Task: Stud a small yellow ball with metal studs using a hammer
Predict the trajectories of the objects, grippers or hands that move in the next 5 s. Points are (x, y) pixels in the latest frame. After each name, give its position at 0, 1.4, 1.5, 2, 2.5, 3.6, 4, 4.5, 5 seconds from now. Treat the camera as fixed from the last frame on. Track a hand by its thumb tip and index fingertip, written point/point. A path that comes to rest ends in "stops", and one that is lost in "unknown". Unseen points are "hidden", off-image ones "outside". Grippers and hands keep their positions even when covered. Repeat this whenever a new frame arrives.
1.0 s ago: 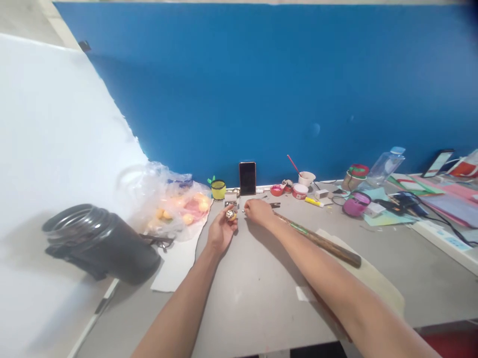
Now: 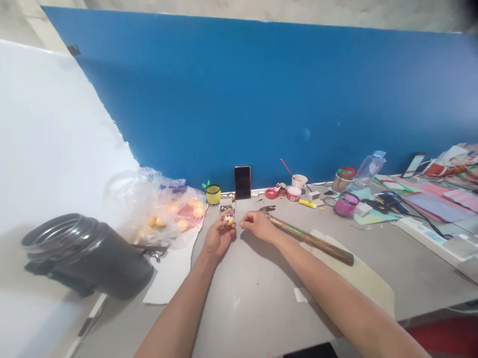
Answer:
small yellow ball with metal studs: (229, 220) (241, 227) stops
left hand: (230, 222)/(230, 211) (249, 232)/(243, 222) (249, 233)/(243, 222) (250, 233)/(244, 223) (250, 233)/(244, 224) (249, 231)/(243, 220) (244, 225)/(243, 220) (242, 223)/(241, 217) (244, 225)/(245, 219)

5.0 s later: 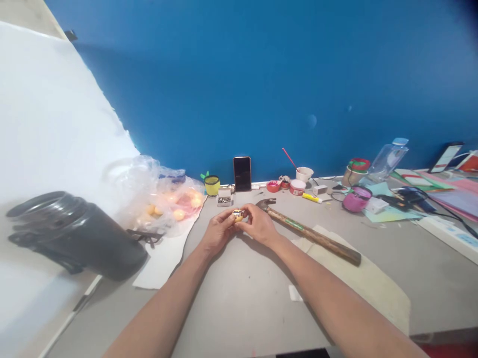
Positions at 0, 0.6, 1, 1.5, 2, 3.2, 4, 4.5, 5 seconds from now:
small yellow ball with metal studs: (238, 216) (238, 214) (242, 213) (241, 214) (240, 215) (239, 212) (221, 211) stops
left hand: (237, 215)/(240, 209) (233, 212)/(236, 208) (231, 217)/(236, 214) (229, 216)/(235, 214) (229, 217)/(237, 212) (226, 225)/(234, 210) (223, 215)/(221, 206) stops
right hand: (237, 224)/(239, 213) (239, 221)/(239, 213) (239, 217)/(240, 213) (238, 217)/(241, 215) (238, 219)/(239, 214) (237, 218)/(239, 210) (225, 195)/(224, 196) (219, 203)/(217, 195) (220, 202)/(218, 195)

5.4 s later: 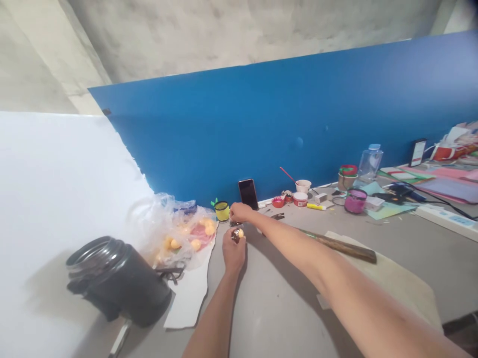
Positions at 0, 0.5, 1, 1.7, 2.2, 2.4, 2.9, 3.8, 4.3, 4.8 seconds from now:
small yellow ball with metal studs: (238, 234) (239, 234) (251, 236) (254, 241) (255, 241) (256, 242) (256, 240) (254, 238) stops
left hand: (242, 238)/(239, 228) (243, 237)/(240, 228) (258, 241)/(252, 229) (263, 241)/(260, 236) (264, 240)/(262, 238) (264, 241)/(262, 239) (263, 240)/(261, 241) (257, 236)/(258, 234) (259, 236)/(257, 230) (257, 234)/(254, 228)
right hand: (235, 222)/(231, 218) (243, 226)/(243, 224) (260, 236)/(260, 233) (258, 241)/(261, 240) (259, 243)/(261, 241) (258, 244)/(261, 242) (255, 244)/(260, 243) (257, 240)/(259, 236) (258, 247)/(254, 240) (256, 245)/(252, 235)

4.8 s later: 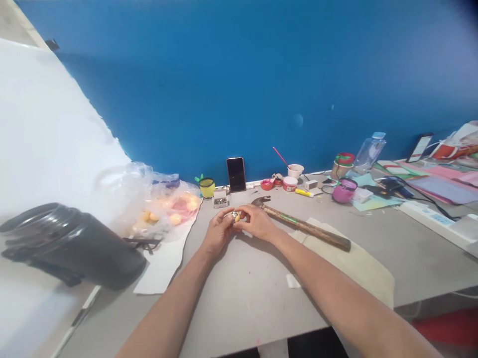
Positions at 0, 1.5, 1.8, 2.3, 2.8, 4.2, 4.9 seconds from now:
small yellow ball with metal studs: (236, 216) (241, 207) (239, 205) (238, 212) (234, 213) (213, 210) (214, 209)
left hand: (236, 215)/(235, 208) (235, 212)/(236, 208) (236, 214)/(234, 205) (239, 216)/(240, 209) (234, 213)/(238, 213) (217, 211)/(214, 206) (218, 210)/(215, 206)
right hand: (235, 225)/(232, 214) (237, 213)/(240, 204) (237, 211)/(237, 208) (237, 217)/(241, 211) (234, 219)/(234, 213) (221, 204)/(219, 194) (221, 199)/(220, 192)

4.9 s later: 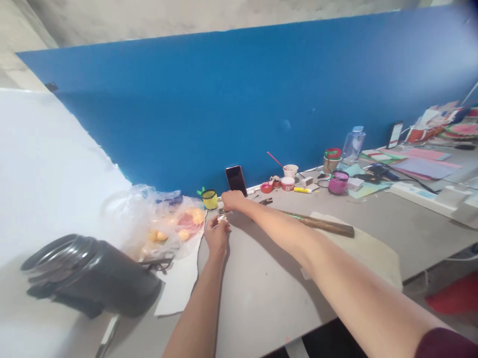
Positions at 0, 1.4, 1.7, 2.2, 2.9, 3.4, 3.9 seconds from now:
small yellow ball with metal studs: (222, 219) hidden (239, 227) stops
right hand: (226, 209)/(224, 202) (247, 224)/(248, 223) (245, 228)/(247, 226) stops

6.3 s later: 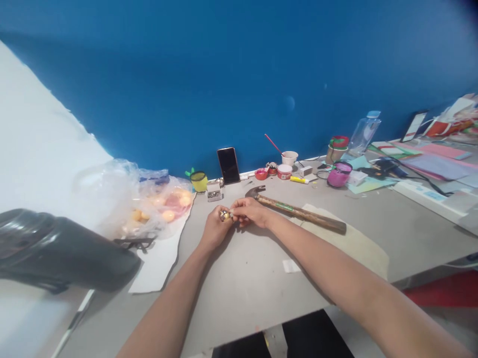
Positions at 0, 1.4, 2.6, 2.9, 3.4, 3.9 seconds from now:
left hand: (234, 218)/(229, 217) (225, 216)/(223, 211) (232, 215)/(227, 207) (234, 218)/(231, 209) (238, 216)/(233, 210) (239, 217)/(235, 211)
right hand: (228, 215)/(231, 214) (234, 247)/(232, 240) (229, 212)/(237, 212) (227, 206)/(238, 209) (229, 213)/(232, 211) (232, 216)/(234, 210)

